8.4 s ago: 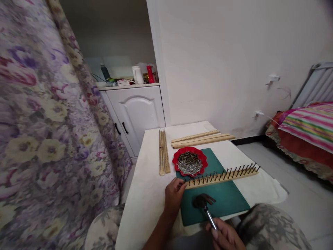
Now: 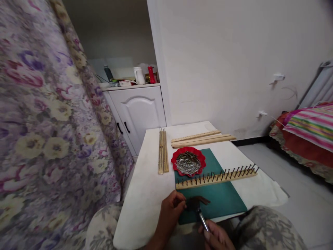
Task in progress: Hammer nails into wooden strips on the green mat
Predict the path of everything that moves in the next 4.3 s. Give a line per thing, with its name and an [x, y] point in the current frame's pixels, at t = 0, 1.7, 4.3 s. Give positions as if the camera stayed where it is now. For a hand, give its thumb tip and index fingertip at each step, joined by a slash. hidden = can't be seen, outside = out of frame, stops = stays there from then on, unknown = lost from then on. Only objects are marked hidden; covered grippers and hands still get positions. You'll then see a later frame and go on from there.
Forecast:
wooden strip studded with nails: [216, 181] [218, 180] [206, 183]
left hand: [185, 203]/[184, 204] [178, 185]/[180, 188] [177, 200]/[175, 196]

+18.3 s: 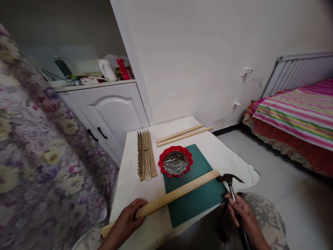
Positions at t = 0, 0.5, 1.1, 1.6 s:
left hand: [141, 218]/[149, 207] [149, 215]/[154, 201] [173, 201]/[178, 191] [173, 201]/[178, 190]

